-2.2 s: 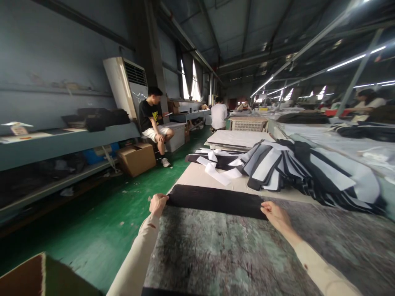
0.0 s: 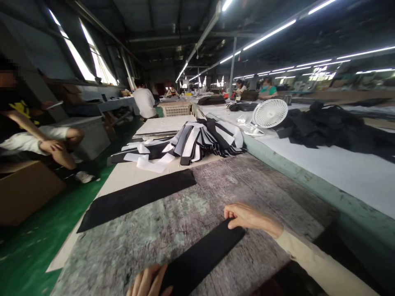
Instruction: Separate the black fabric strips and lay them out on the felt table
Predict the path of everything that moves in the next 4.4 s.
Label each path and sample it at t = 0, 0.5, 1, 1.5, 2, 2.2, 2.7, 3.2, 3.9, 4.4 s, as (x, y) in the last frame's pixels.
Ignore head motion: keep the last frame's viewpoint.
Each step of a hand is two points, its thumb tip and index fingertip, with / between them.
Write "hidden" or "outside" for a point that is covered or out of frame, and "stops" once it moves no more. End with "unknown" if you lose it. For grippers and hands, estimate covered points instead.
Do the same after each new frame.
black fabric strip: (201, 259) (208, 247) (155, 234) (148, 232) (150, 236) (149, 237) (139, 240) (143, 239) (131, 244) (150, 214)
right hand: (231, 226)/(228, 221) (221, 206)/(219, 210) (206, 179)/(210, 182) (203, 183)/(208, 189) (204, 184)/(203, 190) (203, 184)/(201, 188) (173, 190)/(174, 193) (184, 189)/(192, 191) (172, 192)/(180, 195) (194, 173)/(200, 177)

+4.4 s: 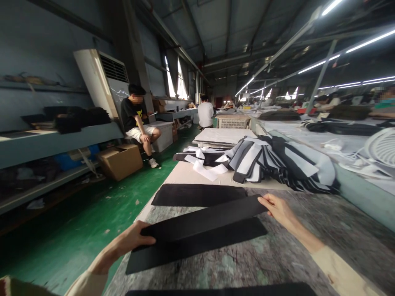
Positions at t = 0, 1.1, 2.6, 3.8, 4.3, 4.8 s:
black fabric strip: (206, 220) (200, 201) (201, 200) (193, 200) hidden hidden
black fabric strip: (201, 245) (201, 245) (201, 245) (210, 230) (201, 206) (205, 205)
right hand: (257, 197)/(262, 204) (248, 202)/(248, 205) (255, 208)/(249, 204) (254, 189)/(263, 199) (250, 203)/(254, 207) (248, 205)/(250, 209)

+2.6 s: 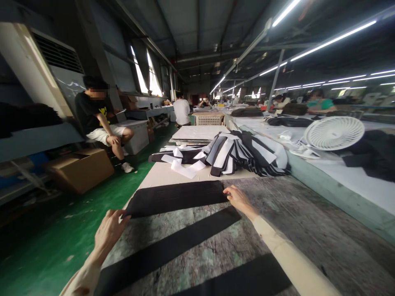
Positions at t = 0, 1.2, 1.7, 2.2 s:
black fabric strip: (179, 200) (167, 202) hidden hidden
black fabric strip: (174, 245) (184, 230) (178, 206) (183, 204)
right hand: (230, 198)/(224, 195) (225, 181)/(233, 189) (224, 194)/(228, 197) (224, 196)/(226, 200)

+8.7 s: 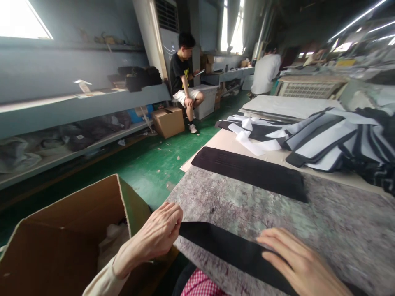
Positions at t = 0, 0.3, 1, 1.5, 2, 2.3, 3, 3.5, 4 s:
black fabric strip: (238, 251) (264, 259) (227, 231) (243, 182) (246, 175) (247, 175) (246, 177) (240, 176) (240, 175)
left hand: (177, 217)/(180, 224) (183, 224)/(183, 227) unknown
right hand: (269, 253)/(260, 244) (201, 242)/(195, 222) (266, 255)/(288, 257) (319, 198)/(318, 206) (308, 193)/(307, 198) (307, 193)/(306, 197) (306, 194)/(305, 198) stops

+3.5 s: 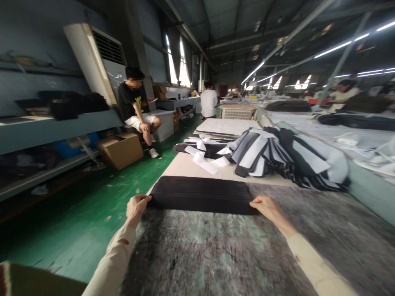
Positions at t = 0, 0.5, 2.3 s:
white fabric strip: (208, 166) (208, 166) (200, 149)
left hand: (152, 196)/(151, 198) (152, 196)/(149, 198) (148, 189)/(151, 192)
right hand: (253, 204)/(254, 207) (254, 205)/(255, 206) (204, 151)/(205, 155)

